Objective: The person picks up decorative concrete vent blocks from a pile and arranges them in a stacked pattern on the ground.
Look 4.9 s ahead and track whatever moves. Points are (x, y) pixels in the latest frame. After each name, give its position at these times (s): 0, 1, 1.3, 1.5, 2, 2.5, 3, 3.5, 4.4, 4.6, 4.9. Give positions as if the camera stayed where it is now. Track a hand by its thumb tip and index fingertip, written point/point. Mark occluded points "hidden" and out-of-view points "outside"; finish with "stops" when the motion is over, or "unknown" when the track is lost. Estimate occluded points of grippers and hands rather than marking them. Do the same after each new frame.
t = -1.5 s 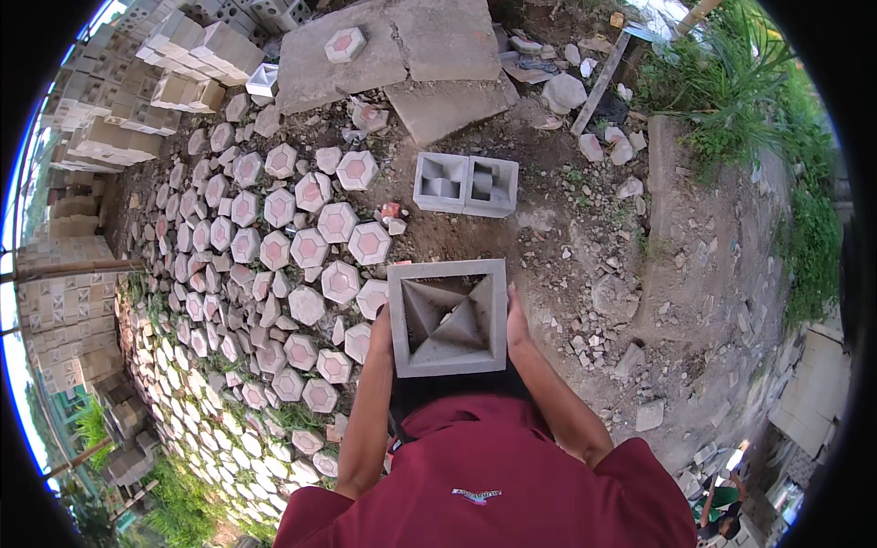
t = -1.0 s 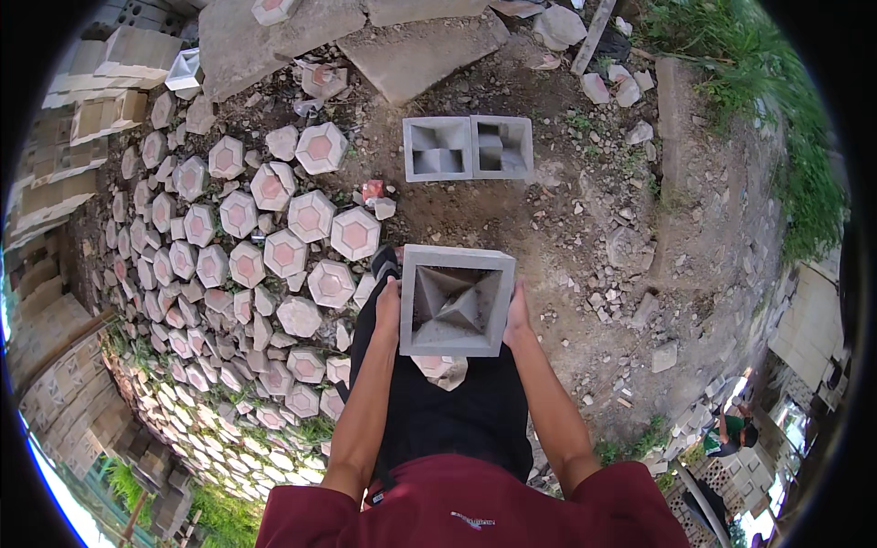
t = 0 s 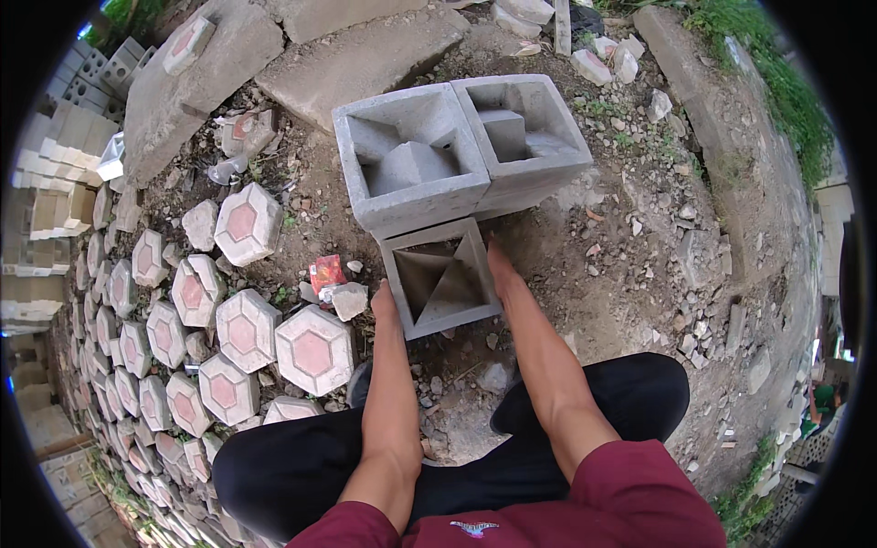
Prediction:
gray concrete vent block with triangular pattern: (440, 278) (435, 279) (435, 278) (436, 278) (442, 284) (445, 301) stops
left hand: (379, 277)/(386, 282) (384, 257)/(385, 249) (383, 252)/(386, 245) (386, 252)/(390, 246) (390, 256)/(398, 251) (386, 272)/(395, 270) (393, 244)/(396, 250) (382, 244)/(392, 249) (367, 253)/(381, 251) (366, 274)/(381, 269) (380, 292)/(398, 286)
right hand: (488, 228)/(471, 241) (471, 228)/(476, 232) (470, 226)/(474, 231) (472, 228)/(477, 235) (477, 232)/(475, 234) (481, 238)/(484, 249) (433, 240)/(445, 241) (421, 249)/(422, 243) (472, 227)/(495, 223) (480, 241)/(485, 245) (503, 253)/(498, 269)

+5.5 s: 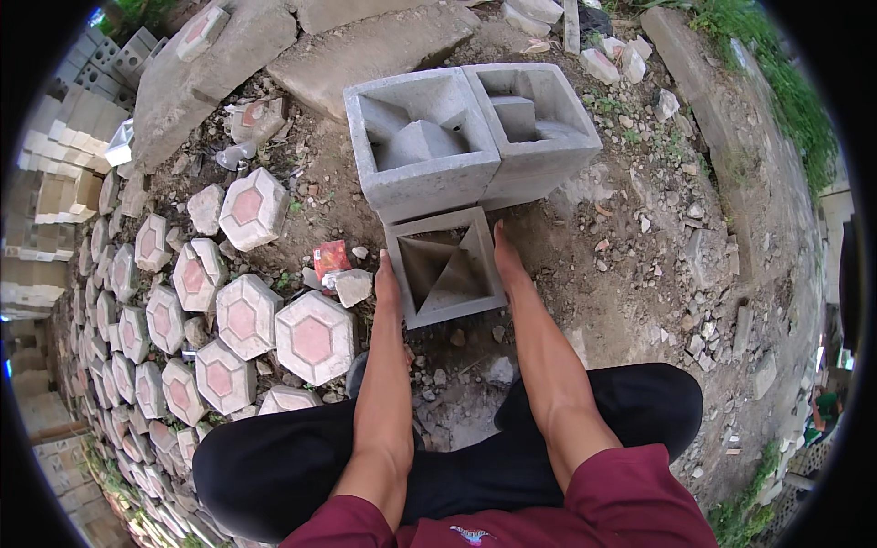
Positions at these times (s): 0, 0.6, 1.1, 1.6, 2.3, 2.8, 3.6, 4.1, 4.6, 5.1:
gray concrete vent block with triangular pattern: (445, 267) (444, 265) (442, 262) (443, 259) (446, 262) (452, 242) hidden hidden hidden hidden
left hand: (382, 249)/(397, 255) (395, 243)/(396, 241) (397, 239)/(393, 233) (394, 234)/(389, 233) (394, 224)/(396, 221) (404, 257)/(398, 256) unknown
right hand: (499, 223)/(494, 236) (486, 222)/(489, 234) (479, 222)/(481, 235) (482, 220)/(481, 231) (484, 212)/(481, 229) (489, 236)/(496, 237) unknown

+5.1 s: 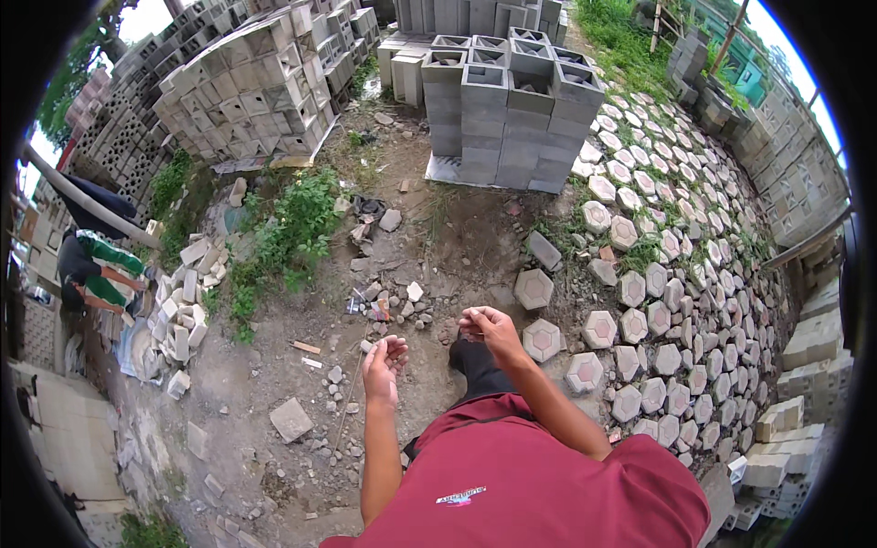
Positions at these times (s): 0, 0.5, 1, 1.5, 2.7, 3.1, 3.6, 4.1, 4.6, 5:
dark gray concrete vent block with triangular pattern: (578, 81) (578, 81) (578, 81) (578, 81) (569, 107) (586, 105) (586, 75) (587, 98) (610, 210) (603, 293)
left hand: (382, 343)/(394, 339) (417, 186)/(427, 189) (493, 116)/(502, 121) (534, 58)/(540, 64) (539, 86)/(542, 98) (555, 76)/(562, 93) (561, 54)/(570, 64) (580, 68)/(584, 82) (638, 174)/(633, 191) (655, 271)/(641, 287)
right hand: (473, 310)/(464, 314) (493, 176)/(485, 181) (550, 131)/(543, 132) (588, 70)/(582, 72) (594, 97)/(582, 105) (608, 100)/(595, 101) (623, 71)/(611, 73) (625, 101)/(623, 115) (628, 246)/(624, 258) (584, 348)/(589, 344)

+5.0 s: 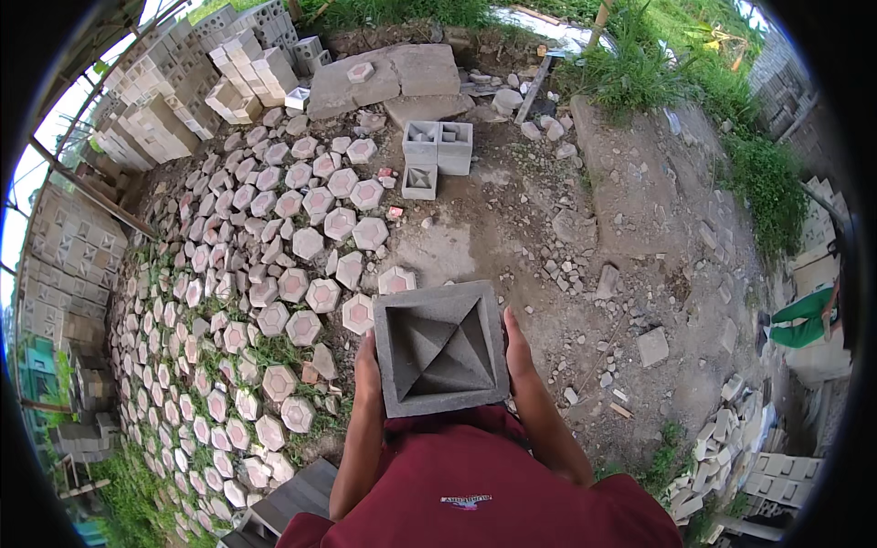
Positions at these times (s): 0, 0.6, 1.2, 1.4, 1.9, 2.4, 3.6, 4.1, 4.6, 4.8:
dark gray concrete vent block with triangular pattern: (440, 348) (403, 215) (390, 154) (406, 147) (421, 171) (420, 190) stops
left hand: (370, 333)/(393, 328) (356, 207)/(368, 213) (350, 145)/(364, 149) (373, 139)/(383, 142) (395, 164)/(399, 167) (402, 181)/(409, 185) stops
right hand: (510, 310)/(483, 312) (463, 195)/(448, 204) (438, 143)/(425, 146) (447, 140)/(438, 141) (451, 159)/(445, 161) (445, 179)/(440, 183) stops

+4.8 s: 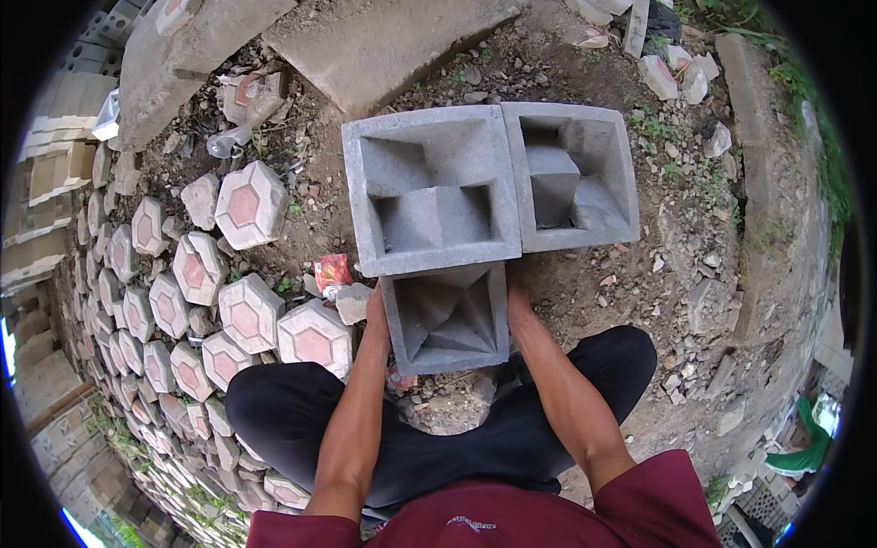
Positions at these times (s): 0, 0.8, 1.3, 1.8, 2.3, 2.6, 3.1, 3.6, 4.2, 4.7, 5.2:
left hand: (385, 278)/(403, 272) (354, 275)/(359, 274) unknown
right hand: (503, 263)/(485, 263) (516, 256)/(505, 263) (750, 513)/(711, 536) unknown

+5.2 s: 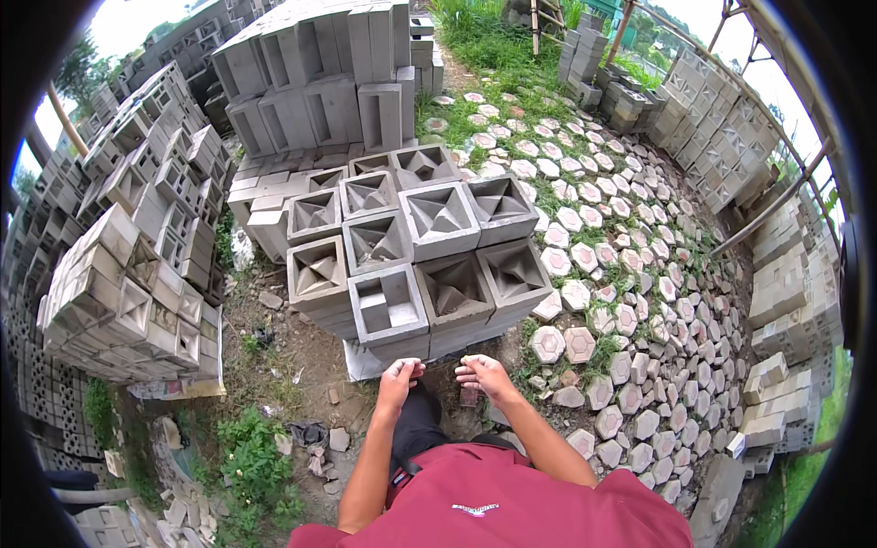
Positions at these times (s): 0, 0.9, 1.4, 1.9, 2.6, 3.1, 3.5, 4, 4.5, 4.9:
light gray concrete vent block with triangular pattern: (438, 216) (438, 216) (437, 222) (436, 223) (472, 315) (503, 429) (497, 537) outside outside outside
left hand: (411, 361)/(420, 361) (411, 243)/(389, 242) (422, 242)/(401, 240) (420, 248)/(408, 246) (449, 264)/(471, 288) (504, 365)/(513, 392) (529, 492)/(523, 510) outside outside outside
right hand: (470, 358)/(465, 363) (449, 231)/(456, 255) (447, 242)/(451, 253) (452, 251)/(459, 255) (503, 339)/(515, 332) (541, 471)/(533, 449) outside outside outside outside

